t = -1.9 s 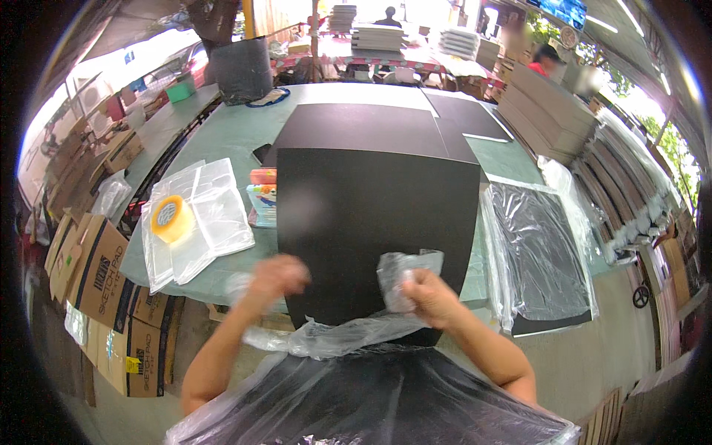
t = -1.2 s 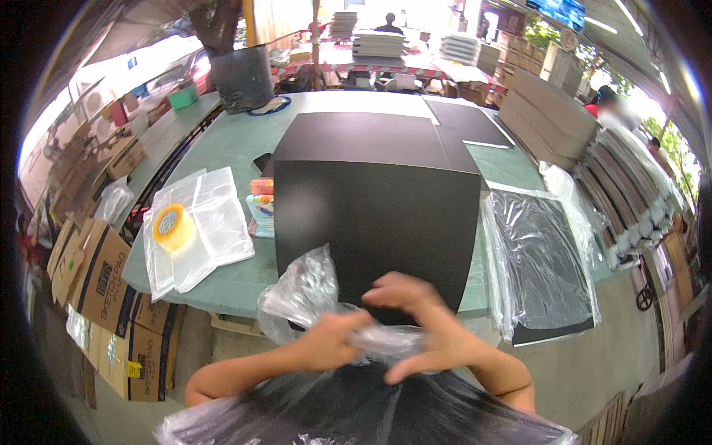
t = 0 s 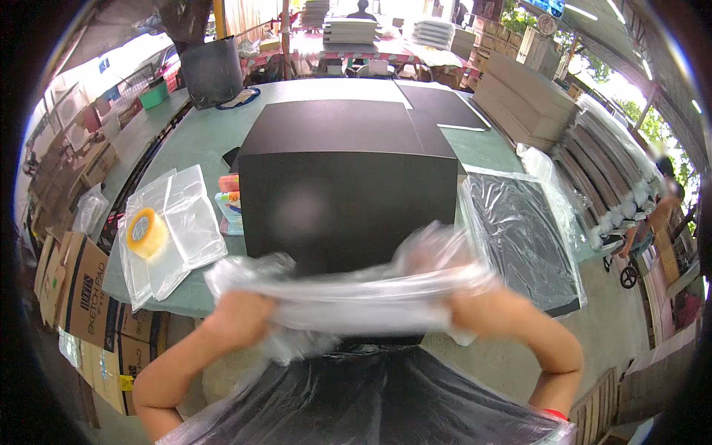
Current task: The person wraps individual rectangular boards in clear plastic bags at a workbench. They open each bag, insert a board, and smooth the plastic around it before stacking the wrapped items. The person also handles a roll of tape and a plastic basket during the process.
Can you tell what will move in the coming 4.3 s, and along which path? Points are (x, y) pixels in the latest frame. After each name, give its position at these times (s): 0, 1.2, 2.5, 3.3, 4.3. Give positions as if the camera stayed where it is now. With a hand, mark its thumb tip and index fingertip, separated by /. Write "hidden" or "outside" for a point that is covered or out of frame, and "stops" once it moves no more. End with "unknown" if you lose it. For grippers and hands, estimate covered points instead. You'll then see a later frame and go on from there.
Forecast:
clear plastic bag: (356, 298) (300, 210) (355, 318) hidden hidden
black rectangular board: (348, 228) (348, 228) (353, 327) (371, 406) (380, 393)
clear plastic bag: hidden (238, 323) (238, 323) (238, 323) (332, 319)
left hand: (261, 334)/(264, 324) (189, 200)/(185, 180) (229, 326)/(241, 315) (310, 375)/(315, 366) (312, 286)/(308, 287)
right hand: (447, 289)/(445, 277) (441, 206)/(421, 183) (457, 334)/(446, 324) (399, 385)/(382, 373) (371, 319)/(366, 314)

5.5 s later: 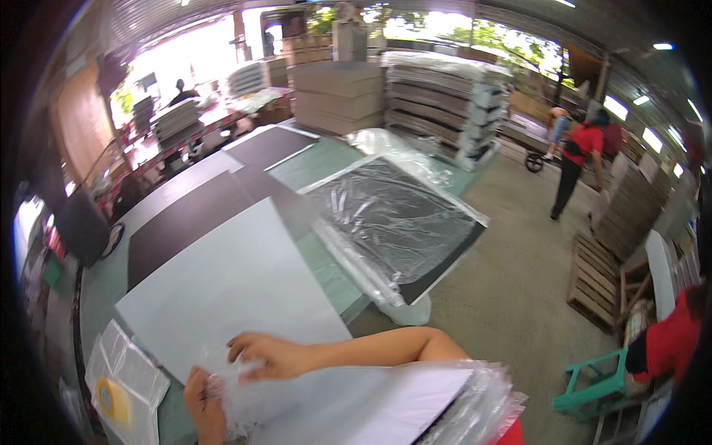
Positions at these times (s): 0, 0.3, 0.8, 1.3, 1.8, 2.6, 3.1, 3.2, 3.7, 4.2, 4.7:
clear plastic bag: (228, 384) (252, 407) (273, 351) (293, 334) (258, 363) (211, 292) (326, 396) (343, 407) (291, 430) (248, 322) (351, 218)
white-faced black board: (234, 300) (234, 300) (234, 300) (234, 300) (234, 300) (235, 327) (330, 396) (347, 406) (298, 429) (252, 326) (358, 235)
left hand: (231, 386)/(225, 378) (203, 373)/(214, 383) (238, 420)/(230, 416) (273, 437)/(268, 426) (240, 430)/(238, 424) (125, 343)/(119, 318) (258, 430)/(260, 423) (269, 425)/(267, 421) unknown
right hand: (242, 359)/(247, 351) (284, 421)/(296, 422) (312, 324)/(299, 315) (309, 296)/(298, 281) (293, 292)/(283, 276) (304, 211)/(293, 203) (375, 341)/(376, 340) (372, 345)/(376, 342) (492, 359)/(437, 377) (344, 349)/(347, 323) (434, 210)/(445, 206)

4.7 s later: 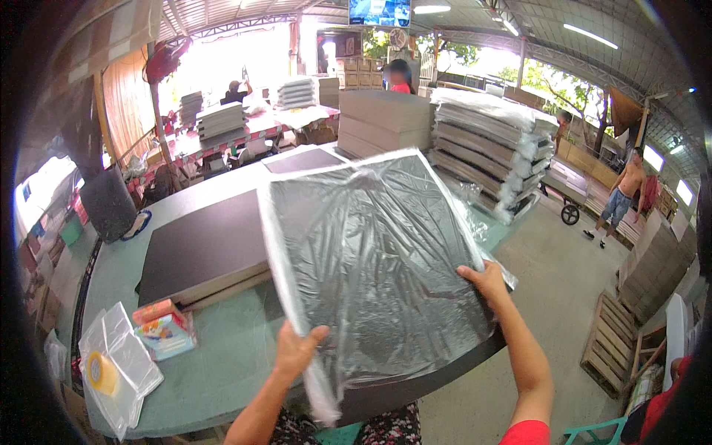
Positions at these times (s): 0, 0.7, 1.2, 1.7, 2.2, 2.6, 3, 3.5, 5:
clear plastic bag: (373, 273) (416, 271) (412, 275) (408, 214) (423, 161) (438, 160) (432, 132) hidden (352, 195)
white-faced black board: (378, 284) (415, 284) (405, 287) (401, 232) (412, 188) (421, 184) (418, 147) (405, 193) (348, 211)
stack of plastic-wrapped black boards: (348, 307) (348, 307) (445, 229) (448, 151) (449, 111) (450, 131) (418, 121) (405, 192) (382, 152)
left hand: (327, 330)/(311, 315) (380, 309)/(356, 317) (357, 283)/(362, 296) (357, 229)/(342, 237) (305, 153)/(288, 157) (288, 133)/(273, 132) (238, 167)/(230, 171) unknown
right hand: (460, 271)/(472, 267) (472, 258)/(484, 259) (475, 277)/(470, 288) (467, 210)/(467, 218) (499, 164)/(495, 158) (500, 164)/(499, 159) (489, 132)/(489, 109) (321, 234)/(307, 196) (438, 184)/(434, 182)

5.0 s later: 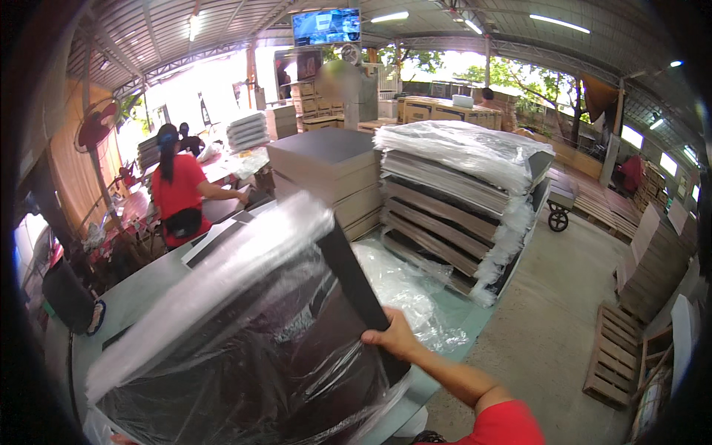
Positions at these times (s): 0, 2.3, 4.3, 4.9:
stack of plastic-wrapped black boards: (245, 339) (478, 154) hidden hidden
left hand: (208, 421)/(184, 417) (420, 274)/(409, 287) unknown
right hand: (360, 338)/(361, 316) (530, 170)/(519, 159) (137, 436)/(136, 435) unknown

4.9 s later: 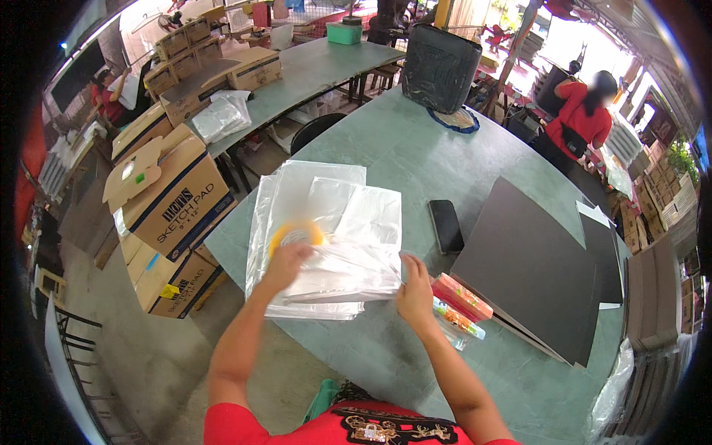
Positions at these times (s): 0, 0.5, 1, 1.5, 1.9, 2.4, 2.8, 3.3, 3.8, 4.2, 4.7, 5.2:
roll of yellowish tape: (296, 240) (296, 240) (283, 322) (276, 326) (284, 260) (287, 265) (287, 265) (287, 265) (287, 265) (286, 265) (210, 271) (327, 246)
folded clear plastic bags: (345, 261) (367, 274) (362, 280) (365, 301) (500, 337) (481, 399) (478, 404) (478, 404) (478, 404) (478, 404) (478, 404) (504, 415)
folded clear plastic bags: (356, 211) (356, 211) (356, 211) (356, 211) (356, 211) (356, 211) (402, 230) (398, 259) (355, 293) (369, 158) (336, 247) (354, 254)
thin clear plastic strip: hidden hidden hidden hidden hidden (422, 246) (421, 188) (306, 143) (280, 199) (262, 264) (208, 272) (303, 249)
left hand: (308, 254)/(308, 254) (368, 326)/(364, 311) (350, 341)/(334, 311) (265, 319)/(254, 305) (264, 258)/(252, 251) (397, 224)/(398, 204) (389, 148)/(407, 150) (287, 114)/(284, 118) (263, 175)/(263, 172) (295, 287)/(292, 268) (210, 289)/(198, 267) (272, 230)/(272, 214)
right hand: (402, 290)/(401, 263) (351, 311)/(365, 290) (386, 313)/(385, 301) (412, 292)/(408, 270) (584, 310)/(578, 290) (539, 410)/(545, 404) (459, 292)/(480, 255) (473, 290)/(462, 244) (425, 305)/(396, 276) (477, 159)/(473, 138) (350, 272)/(359, 254) outside/(485, 424)

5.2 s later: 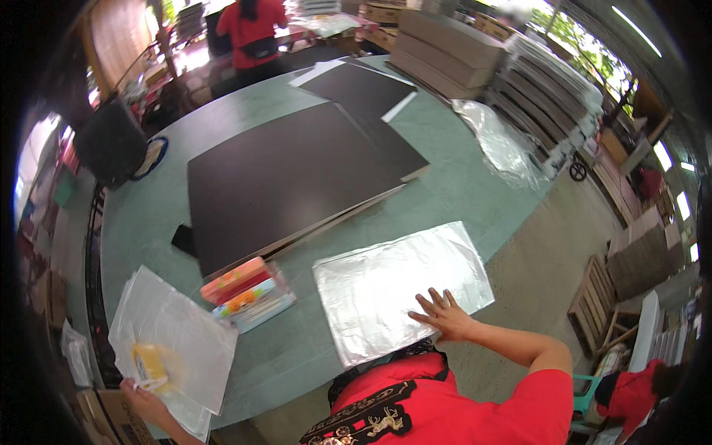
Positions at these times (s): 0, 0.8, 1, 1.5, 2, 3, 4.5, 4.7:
roll of yellowish tape: (154, 366) (194, 402) (187, 395) (187, 389) (202, 386) (194, 396) stops
folded clear plastic bags: (400, 291) (402, 249) stops
thin clear plastic strip: (150, 384) (215, 406) (215, 426) (232, 421) (246, 438) (300, 381) (444, 395) (463, 385)
left hand: (136, 394)/(126, 386) (254, 404)/(244, 409) (198, 430)/(196, 436) (191, 399)/(187, 406) (186, 404)/(164, 397) (250, 381)/(217, 364) (456, 398)/(447, 395) (468, 386)/(466, 382)
right hand: (433, 332)/(406, 309) (421, 287)/(399, 278) (351, 336)/(329, 331) (214, 396)/(205, 404) (184, 365)/(186, 354) (279, 356)/(289, 353) unknown

